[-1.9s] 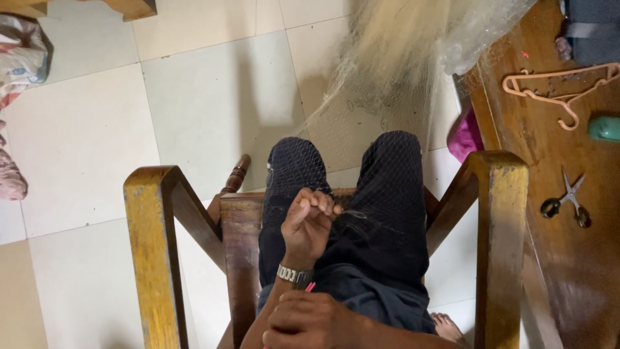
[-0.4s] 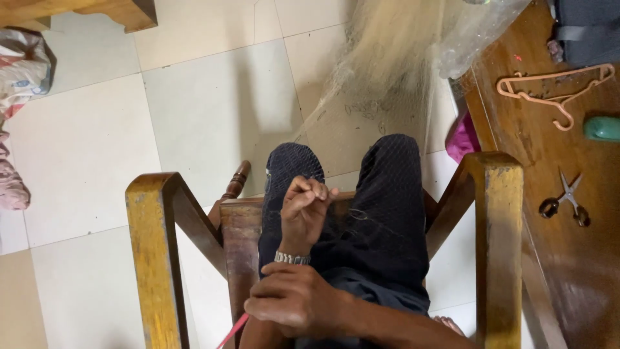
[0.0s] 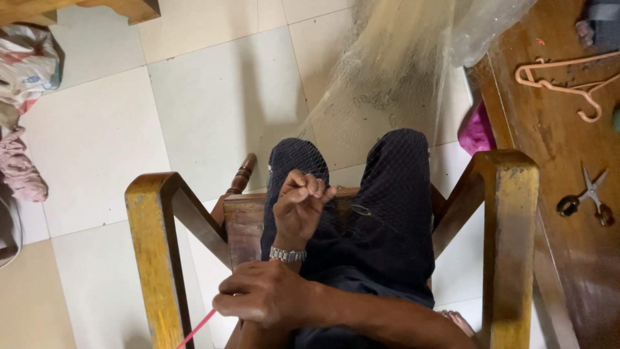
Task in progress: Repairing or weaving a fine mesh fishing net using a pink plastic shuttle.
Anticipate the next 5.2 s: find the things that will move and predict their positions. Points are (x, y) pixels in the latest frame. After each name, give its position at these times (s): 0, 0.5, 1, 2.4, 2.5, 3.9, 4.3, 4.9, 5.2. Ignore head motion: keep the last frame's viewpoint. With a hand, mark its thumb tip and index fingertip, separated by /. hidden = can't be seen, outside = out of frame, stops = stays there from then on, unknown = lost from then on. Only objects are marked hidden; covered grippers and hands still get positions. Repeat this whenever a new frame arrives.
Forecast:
pink plastic netting shuttle: (215, 311) (208, 286) (201, 290) (236, 309) (241, 304) (351, 222) (373, 225) (333, 224) (258, 284)
fine mesh fishing net: (378, 99) (383, 102) (385, 104) (375, 111) (373, 112) (375, 115) (378, 116) stops
left hand: (308, 191)/(303, 189) (326, 206)/(316, 195) (331, 202)/(337, 205) (337, 220)/(342, 227) (339, 220)/(343, 224) (322, 213)/(327, 219) (323, 209)/(328, 216) (337, 223)/(343, 229) (324, 224)/(324, 217)
right hand: (223, 290)/(226, 304) (221, 270)/(220, 283) (218, 273)/(217, 286) (257, 292)/(240, 305) (255, 291)/(251, 303) (342, 245)/(338, 239) (378, 229)/(376, 222) (345, 216)/(344, 211) (270, 256)/(264, 261)

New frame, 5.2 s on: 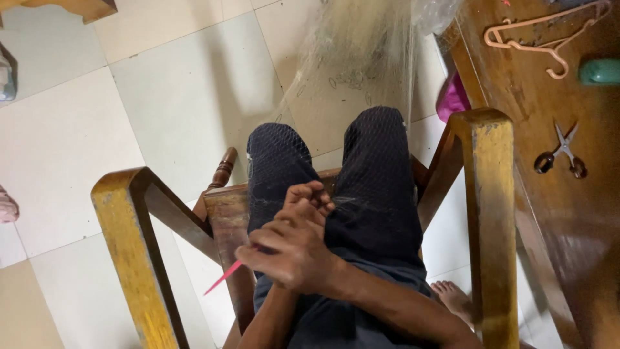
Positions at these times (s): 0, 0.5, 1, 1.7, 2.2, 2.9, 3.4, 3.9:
pink plastic netting shuttle: (239, 264) (204, 260) (200, 273) (194, 278) (189, 268) (188, 268) (199, 266) (182, 303)
fine mesh fishing net: (355, 85) (356, 85) (352, 84) (346, 86) (351, 84) (347, 85) (347, 84) (337, 80)
left hand: (306, 203)/(306, 196) (327, 191)/(312, 185) (320, 203)/(307, 203) (313, 202)/(303, 194) (315, 198)/(314, 195) (318, 198)/(316, 191) (312, 198)/(315, 200) (308, 194)/(309, 196)
right hand: (249, 234)/(244, 241) (218, 243)/(210, 251) (211, 258)/(210, 267) (209, 258)/(207, 273) (211, 253)/(200, 262) (209, 256)/(200, 263) (206, 265)/(208, 266) (202, 285)/(198, 294)

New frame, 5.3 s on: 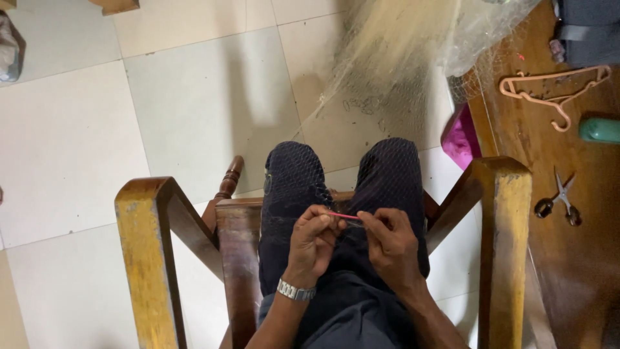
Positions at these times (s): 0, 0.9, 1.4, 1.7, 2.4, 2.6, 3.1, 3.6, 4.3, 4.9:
pink plastic netting shuttle: (356, 218) (326, 198) (310, 210) (365, 190) (361, 210) (352, 235) (295, 306) outside (335, 199) (351, 214)
fine mesh fishing net: (372, 103) (377, 107) (376, 108) (382, 108) (387, 108) (388, 109) (386, 111) stops
left hand: (330, 218)/(328, 215) (347, 212)/(347, 220) (339, 213)/(339, 218) (344, 210)/(343, 214) (349, 211)/(350, 213) (349, 213)/(348, 217) (335, 222)/(336, 224) (332, 238)/(332, 240) (324, 216)/(331, 228) (327, 215)/(336, 224)
right hand: (368, 221)/(359, 213) (327, 197)/(339, 203) (323, 194)/(325, 206) (361, 183)/(357, 194) (364, 208)/(351, 211) (349, 233)/(335, 231) outside outside/(209, 342) (340, 205)/(336, 209) (362, 213)/(351, 212)

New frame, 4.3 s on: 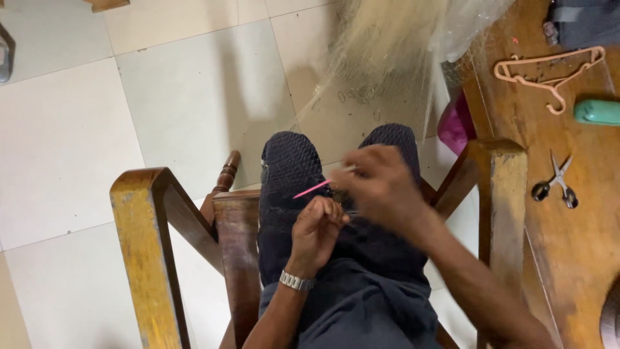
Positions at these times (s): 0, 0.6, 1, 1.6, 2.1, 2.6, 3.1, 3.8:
pink plastic netting shuttle: (327, 181) (345, 199) (269, 293) (273, 318) (374, 197) (374, 202) (342, 206) (214, 228)
left hand: (320, 204)/(327, 215) (322, 202)/(331, 211) (326, 202)/(335, 214) (339, 216)/(339, 213) (332, 205)/(334, 201) (323, 207)/(324, 206) (325, 206)/(325, 205) (339, 215)/(325, 199)
right hand: (333, 186)/(329, 192) (356, 197)/(345, 197) (275, 276)/(274, 282) (284, 309)/(273, 311) (384, 197)/(376, 197) (385, 199)/(378, 202) (346, 203)/(344, 202) (226, 225)/(215, 225)

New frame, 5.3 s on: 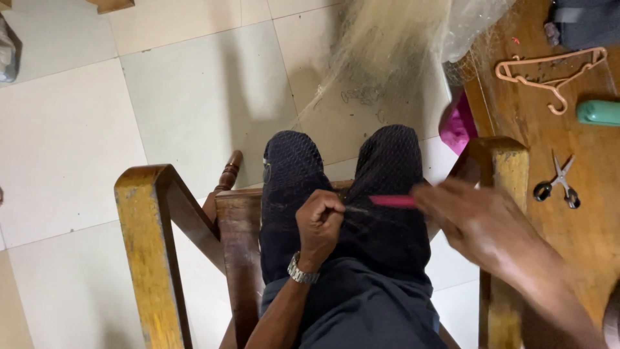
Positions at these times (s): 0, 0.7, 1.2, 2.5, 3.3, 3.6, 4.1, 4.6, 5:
pink plastic netting shuttle: (411, 202) (429, 216) (429, 213) hidden (62, 323) (55, 344) (97, 338) outside outside
fine mesh fishing net: (372, 96) (381, 92) (392, 92) (391, 99) (407, 109) (413, 105) (408, 102) (405, 104) (413, 105)
left hand: (338, 208)/(343, 212) (342, 209)/(347, 216) (346, 201)/(350, 217) (344, 209)/(339, 191) (334, 210)/(331, 199) (351, 207)/(341, 193) (346, 214)/(337, 210) (349, 219)/(343, 220) (348, 213)/(359, 217)
right hand: (423, 214)/(407, 199) (438, 230)/(426, 214) (432, 219)/(424, 209) outside (100, 314)/(70, 301) (98, 333)/(64, 327) (124, 337)/(96, 331) outside outside

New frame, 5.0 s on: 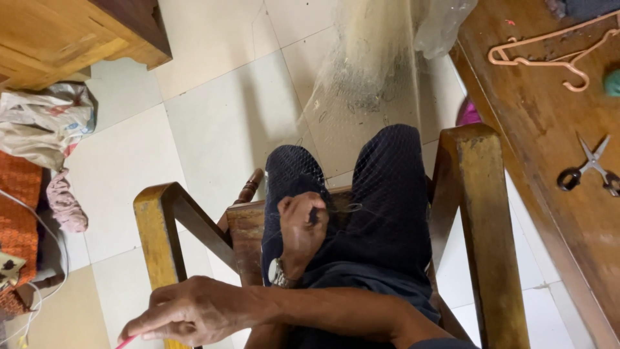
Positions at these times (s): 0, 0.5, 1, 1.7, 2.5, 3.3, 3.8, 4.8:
pink plastic netting shuttle: (134, 337) (120, 329) (131, 323) (109, 303) (338, 183) (341, 186) (200, 272) (155, 315)
fine mesh fishing net: (362, 99) (357, 98) (356, 97) (335, 99) (337, 99) (331, 100) (355, 102) (354, 98)
left hand: (317, 208)/(324, 210) (322, 208)/(313, 208) (315, 207)/(305, 196) (317, 219)/(320, 215) (356, 226)/(354, 222) (350, 227)/(349, 226) (316, 209)/(318, 211) (318, 201)/(316, 196)
right hand: (156, 331)/(126, 328) (143, 326)/(112, 319) (149, 325)/(124, 313) (135, 302)/(107, 296) (352, 174)/(356, 184) (346, 184)/(352, 185) (216, 256)/(210, 267) (176, 297)/(163, 304)

